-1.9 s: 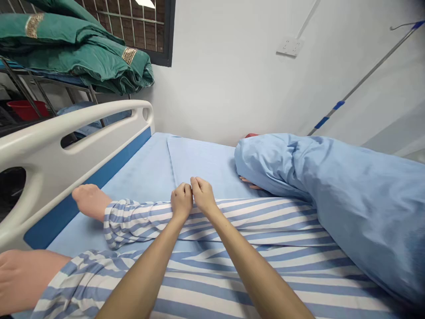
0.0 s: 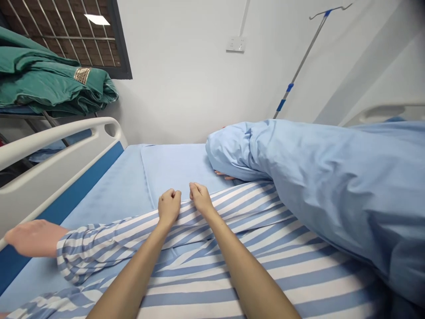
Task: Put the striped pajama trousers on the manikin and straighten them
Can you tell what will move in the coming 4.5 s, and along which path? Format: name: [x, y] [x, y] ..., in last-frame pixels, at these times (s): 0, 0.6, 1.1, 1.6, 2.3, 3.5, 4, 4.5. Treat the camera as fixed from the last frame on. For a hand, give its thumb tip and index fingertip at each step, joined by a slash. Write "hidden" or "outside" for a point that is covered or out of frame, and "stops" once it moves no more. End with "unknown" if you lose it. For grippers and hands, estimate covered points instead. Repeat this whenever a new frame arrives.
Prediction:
blue and white striped pajama trousers: [199, 248] [198, 248] [201, 246] [210, 245] [212, 244] [218, 248] [210, 253] [190, 251]
left hand: [179, 190]/[177, 199] [189, 190]/[191, 199] [192, 192]/[191, 201] [210, 177]/[209, 185] [212, 186]/[211, 194] [232, 180]/[233, 188] [236, 183]/[234, 190] [127, 251]/[116, 277]
right hand: [191, 181]/[193, 195] [194, 180]/[196, 191] [207, 178]/[211, 190] [217, 173]/[219, 184] [227, 169]/[229, 181] [247, 164]/[245, 174] [254, 169]/[251, 179] [249, 175]/[248, 182]

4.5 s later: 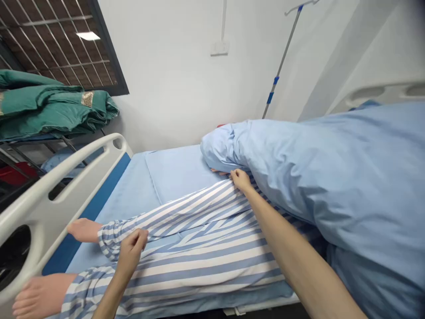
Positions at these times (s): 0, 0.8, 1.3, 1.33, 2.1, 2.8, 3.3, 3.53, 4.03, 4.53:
blue and white striped pajama trousers: [193, 234] [188, 253] [191, 246] [191, 247] [199, 240] [187, 234] [195, 248] [189, 249] [181, 249] [172, 253]
left hand: [147, 232]/[142, 248] [122, 256]/[126, 260] [128, 259]/[132, 260] [128, 259]/[132, 260] [132, 258]/[135, 258] [126, 263]/[121, 280] [127, 261]/[130, 271] [126, 262]/[130, 266] [117, 259]/[127, 263] [119, 254]/[128, 265]
right hand: [233, 171]/[233, 177] [107, 269]/[111, 283] [133, 260]/[135, 267] [133, 260]/[135, 267] [134, 261]/[136, 266] [135, 250]/[139, 264] [123, 264]/[126, 279] [104, 273]/[110, 291] [118, 258]/[118, 273] [121, 253]/[122, 269]

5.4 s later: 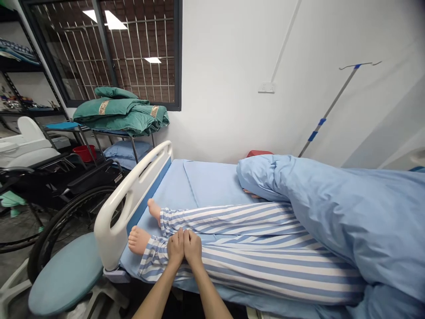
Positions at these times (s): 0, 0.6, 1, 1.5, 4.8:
right hand: [186, 230]/[183, 241] [190, 227]/[186, 238] [191, 227]/[188, 238] [194, 230]/[190, 241] [209, 231]/[209, 243]

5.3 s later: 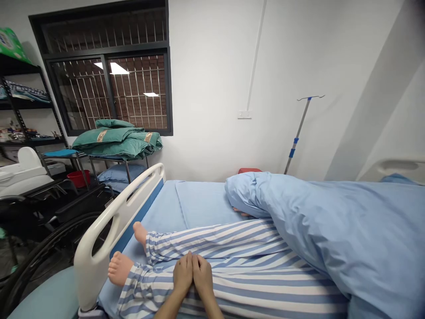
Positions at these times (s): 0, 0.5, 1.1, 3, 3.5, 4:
left hand: [190, 258]/[191, 255] [196, 260]/[198, 255] [196, 257]/[200, 258] [206, 257]/[208, 257] stops
right hand: [193, 255]/[193, 268] [199, 252]/[197, 262] [201, 249]/[203, 263] unknown

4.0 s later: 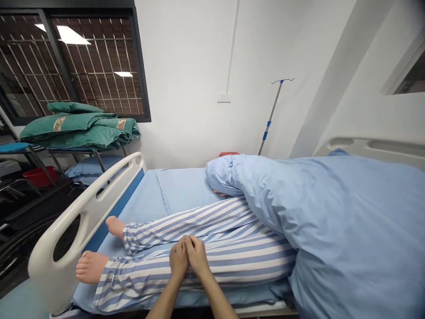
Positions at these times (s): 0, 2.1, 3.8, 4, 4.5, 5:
right hand: [188, 236]/[190, 249] [211, 233]/[211, 245] [224, 234]/[221, 246] [226, 234]/[223, 245] [223, 234]/[220, 244] [227, 231]/[226, 244]

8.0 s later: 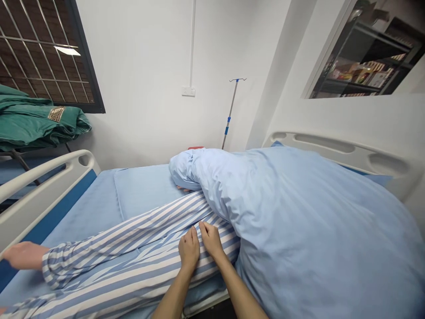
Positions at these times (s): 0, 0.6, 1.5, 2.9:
left hand: [193, 229]/[197, 234] [192, 217]/[198, 228] [202, 226]/[207, 233] [69, 279]/[73, 290]
right hand: [200, 222]/[202, 235] [205, 224]/[207, 236] [208, 214]/[213, 227] [203, 223]/[205, 231]

